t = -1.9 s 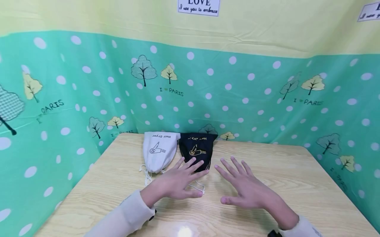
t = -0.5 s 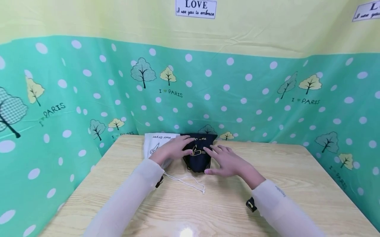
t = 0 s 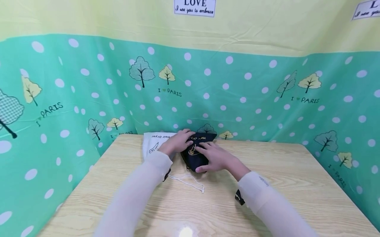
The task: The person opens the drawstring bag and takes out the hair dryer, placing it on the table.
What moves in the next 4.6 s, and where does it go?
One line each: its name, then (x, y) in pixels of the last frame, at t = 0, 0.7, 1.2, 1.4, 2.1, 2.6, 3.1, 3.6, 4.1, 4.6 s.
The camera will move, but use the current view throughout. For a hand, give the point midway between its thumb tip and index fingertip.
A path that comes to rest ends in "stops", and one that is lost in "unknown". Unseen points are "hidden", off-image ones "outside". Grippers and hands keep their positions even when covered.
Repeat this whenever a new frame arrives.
black drawstring bag: (197, 150) (196, 150) (197, 151) (199, 152) (204, 154) (207, 156) (211, 159) (217, 163) (222, 165) (226, 168)
left hand: (192, 138) (193, 141) (195, 141) (196, 141) (201, 144) (204, 146) (208, 148) (213, 151) (218, 154) (222, 156)
right hand: (193, 160) (191, 162) (194, 164) (195, 164) (201, 166) (205, 169) (210, 173) (217, 177) (223, 180) (227, 184)

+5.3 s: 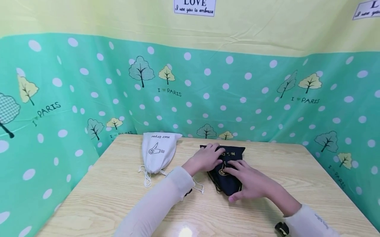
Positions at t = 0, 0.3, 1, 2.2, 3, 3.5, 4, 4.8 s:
black drawstring bag: (226, 168) (225, 167) (225, 161) (228, 148) (229, 146) stops
left hand: (222, 156) (222, 156) (221, 150) (222, 147) stops
right hand: (224, 186) (225, 185) (228, 171) (226, 143) (229, 143) (233, 145) stops

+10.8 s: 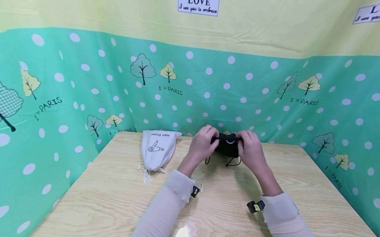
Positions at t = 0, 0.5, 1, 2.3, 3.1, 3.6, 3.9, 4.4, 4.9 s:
left hand: (216, 138) (214, 140) (212, 140) (208, 140) (204, 140) (205, 140) (205, 142) (202, 145) (202, 144)
right hand: (237, 139) (237, 142) (239, 141) (240, 144) (242, 144) stops

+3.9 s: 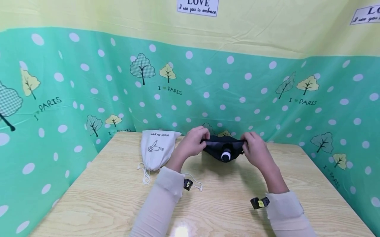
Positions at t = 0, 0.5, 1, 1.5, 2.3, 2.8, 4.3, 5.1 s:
white hair dryer: (226, 155) (225, 153) (225, 155) (223, 159) (223, 168) stops
left hand: (204, 141) (201, 144) (201, 144) (203, 147) (200, 160) (205, 164) (208, 157) (207, 158)
right hand: (243, 142) (244, 145) (243, 145) (239, 148) (241, 160) (239, 166) (221, 167) (218, 168)

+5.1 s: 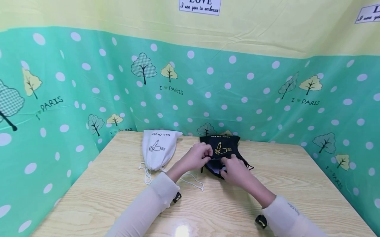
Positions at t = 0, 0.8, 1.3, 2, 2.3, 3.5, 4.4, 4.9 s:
white hair dryer: (224, 169) (230, 168) (231, 168) (240, 165) (244, 161) (248, 159) stops
left hand: (209, 158) (207, 154) (197, 149) (195, 151) (195, 153) (188, 154) (194, 159) (191, 158)
right hand: (220, 168) (226, 171) (228, 169) (237, 164) (240, 162) (248, 162) stops

